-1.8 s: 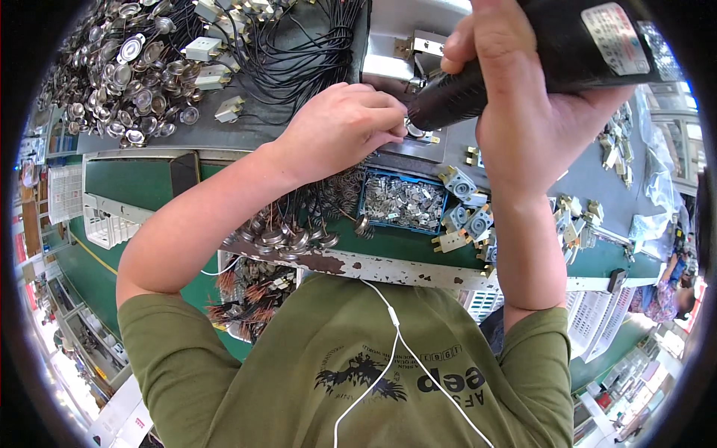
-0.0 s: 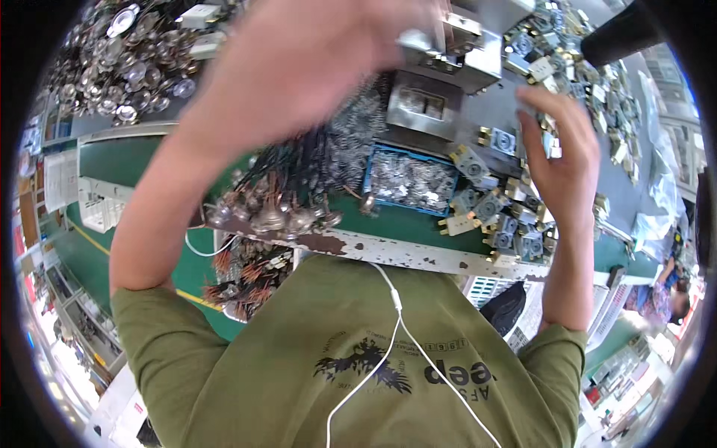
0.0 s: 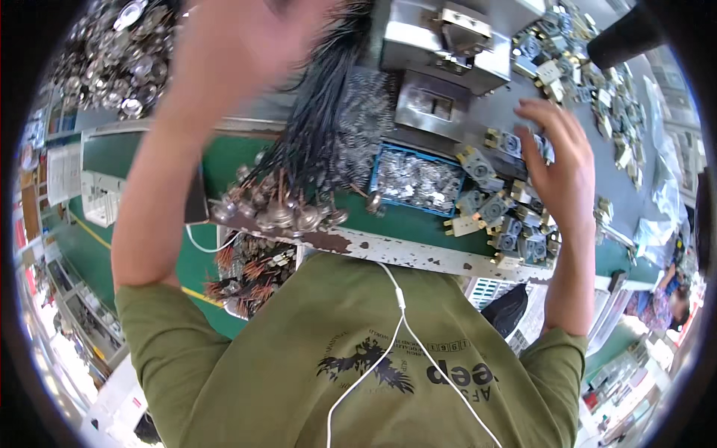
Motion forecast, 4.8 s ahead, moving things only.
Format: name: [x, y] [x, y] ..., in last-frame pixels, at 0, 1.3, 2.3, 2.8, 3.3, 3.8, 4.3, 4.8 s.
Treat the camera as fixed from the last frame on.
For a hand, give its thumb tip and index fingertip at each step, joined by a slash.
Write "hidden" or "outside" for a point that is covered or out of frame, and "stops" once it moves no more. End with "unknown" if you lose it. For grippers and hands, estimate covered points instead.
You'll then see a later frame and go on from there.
thermostat body with brass terminals: [507, 143] [437, 100] stops
black sensor cable with metal discs: hidden hidden hidden [392, 100] [360, 122] [334, 141] [373, 131] [413, 128]
small coil spring: hidden hidden [328, 46] [310, 67] hidden hidden hidden hidden
left hand: outside [381, 135]/[380, 108] [333, 60]/[335, 44] [296, 78]/[322, 63] [297, 161]/[322, 156] [284, 146]/[301, 139] [293, 166]/[297, 159] [413, 94]/[412, 76]
right hand: [523, 133]/[523, 110] [446, 120]/[444, 94] [351, 183]/[359, 166] [417, 135]/[401, 124] [366, 183]/[344, 137] [336, 138]/[344, 143] [366, 141]/[353, 116] [462, 184]/[435, 143]

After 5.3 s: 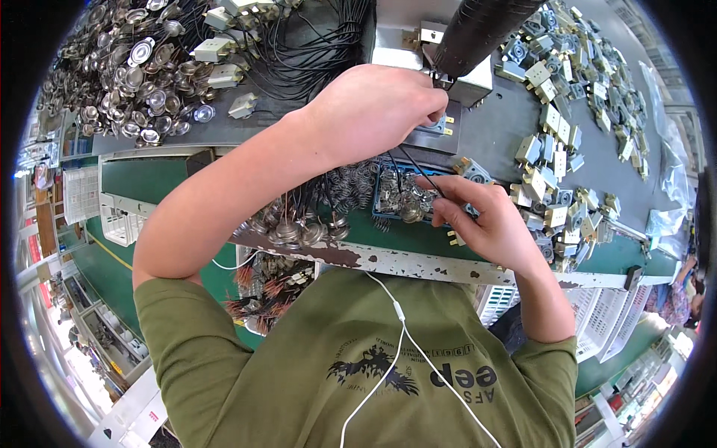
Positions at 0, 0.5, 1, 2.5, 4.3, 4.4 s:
black electric screwdriver: [484, 27] [484, 27] [484, 27] [484, 27] [553, 22] [565, 28]
black sensor cable with metal discs: [423, 174] [440, 173] [454, 143] [436, 147] [396, 155] [398, 155]
left hand: [424, 120]/[423, 115] [418, 177]/[426, 163] [425, 155]/[415, 141] [411, 152]/[408, 135] [416, 132]/[421, 111] [417, 132]/[423, 111]
right hand: [442, 203]/[421, 181] [463, 215]/[445, 195] [486, 165]/[491, 119] [456, 166]/[451, 117] unknown

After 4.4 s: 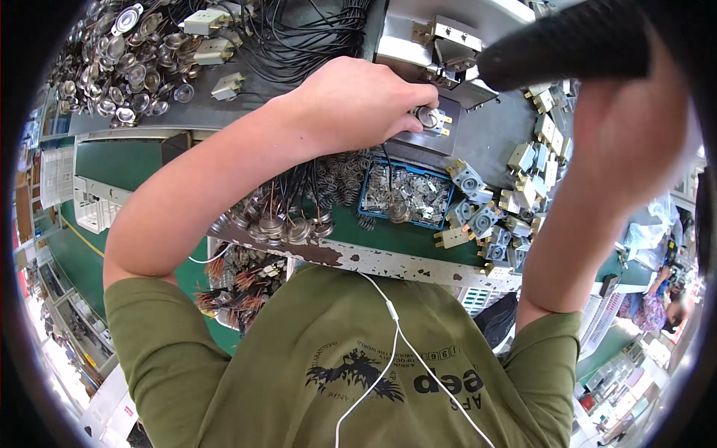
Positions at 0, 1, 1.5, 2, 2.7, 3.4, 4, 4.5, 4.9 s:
black electric screwdriver: [577, 45] [563, 14] [577, 80] [566, 82] [539, 82] [616, 109] [598, 50] [593, 41] [586, 40]
black sensor cable with metal discs: [385, 151] [386, 154] [386, 150] [386, 150] [385, 153] [361, 114] stops
left hand: [411, 129]/[418, 107] [410, 128]/[411, 111] [413, 127]/[418, 105] [413, 129]/[418, 107] [411, 129]/[417, 109] [411, 197]/[403, 195] [414, 203]/[416, 198] [411, 196]/[416, 192] [411, 194]/[417, 191]

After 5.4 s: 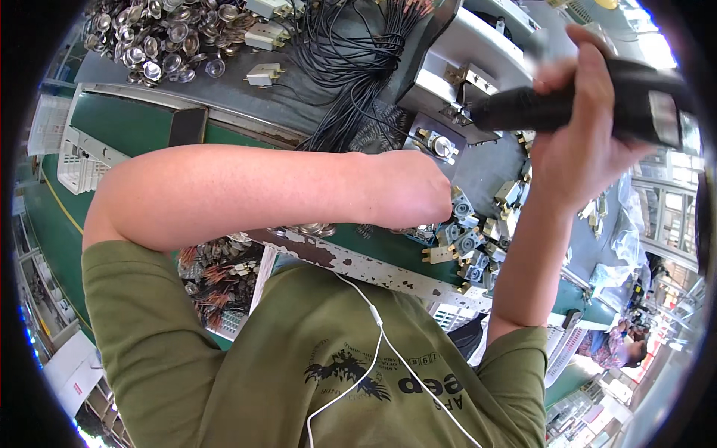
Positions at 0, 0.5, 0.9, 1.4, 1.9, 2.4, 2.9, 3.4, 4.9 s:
black electric screwdriver: [583, 106] [588, 145] [582, 159] [562, 118] [481, 84] [512, 90] [534, 104] [569, 124] [570, 90]
thermostat body with brass terminals: [438, 144] [438, 144] [438, 149] [436, 150] [443, 151] [440, 145] [446, 147] [426, 164] hidden
thermostat body with brass terminals: [462, 205] [462, 205] [462, 205] [462, 205] [462, 205] [462, 205] [462, 205] [462, 205] [437, 145]
black sensor cable with metal discs: [388, 129] [393, 154] [397, 174] [398, 174] [399, 169] [398, 171] [404, 174] [398, 181] hidden
left hand: [409, 213]/[414, 211] [418, 199]/[430, 198] [421, 152]/[420, 141] [412, 149]/[416, 142] [420, 142]/[412, 131] [419, 152]/[420, 132] [422, 152]/[423, 131] [420, 165]/[434, 153] [363, 112]/[368, 111]
right hand: [591, 59]/[613, 52] [617, 111]/[614, 88] [575, 75]/[588, 65] [517, 65]/[550, 53] [479, 9]/[494, 1] [486, 32]/[498, 19] [494, 52]/[505, 40] [561, 153]/[575, 139] [445, 165]/[444, 133]

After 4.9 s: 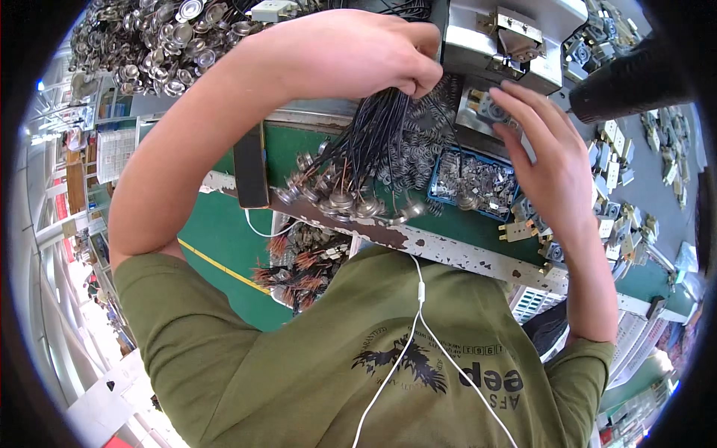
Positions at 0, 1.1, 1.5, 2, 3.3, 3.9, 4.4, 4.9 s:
thermostat body with brass terminals: [490, 108] [499, 111] [490, 105] hidden [491, 107] [492, 106] [503, 116] [503, 116]
black sensor cable with metal discs: [401, 123] [488, 136] hidden hidden hidden hidden [509, 132] [530, 127]
left hand: [402, 86]/[410, 84] [444, 122]/[464, 119] [418, 133]/[421, 128] [411, 147]/[408, 136] [452, 69]/[456, 61] [448, 161]/[445, 148] [477, 128]/[483, 115] [488, 127]/[489, 113]
right hand: [507, 130]/[496, 93] [541, 154]/[541, 123] [508, 123]/[495, 95] [454, 108]/[448, 101] [496, 81]/[488, 68] [513, 115]/[509, 107] [532, 149]/[528, 125] [572, 112]/[568, 81]

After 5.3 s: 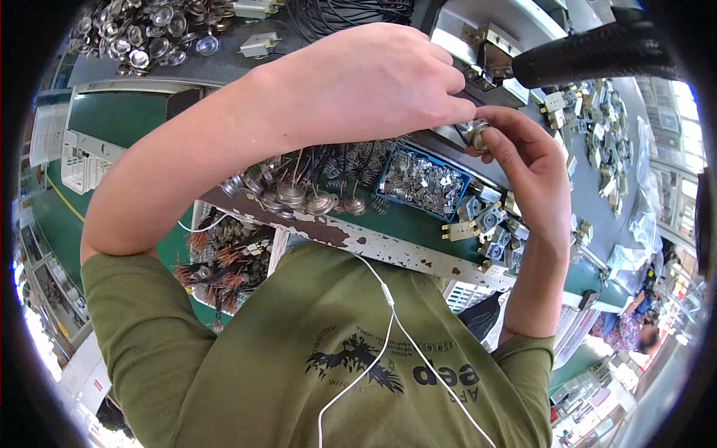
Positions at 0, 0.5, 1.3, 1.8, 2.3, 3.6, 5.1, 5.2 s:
black electric screwdriver: [596, 54] [596, 54] [596, 54] [596, 54] [596, 54] [625, 77] [595, 114] [596, 112]
black sensor cable with metal discs: [464, 128] [465, 132] [465, 125] [446, 131] hidden hidden hidden hidden
left hand: [429, 112]/[437, 109] [443, 128]/[422, 108] [441, 123]/[428, 102] [409, 162]/[419, 142] [452, 119]/[453, 91] [443, 124]/[441, 102] stops
right hand: [485, 132]/[469, 116] [474, 144]/[475, 112] [474, 133]/[464, 107] [474, 157]/[492, 109] [509, 143]/[539, 101] unknown

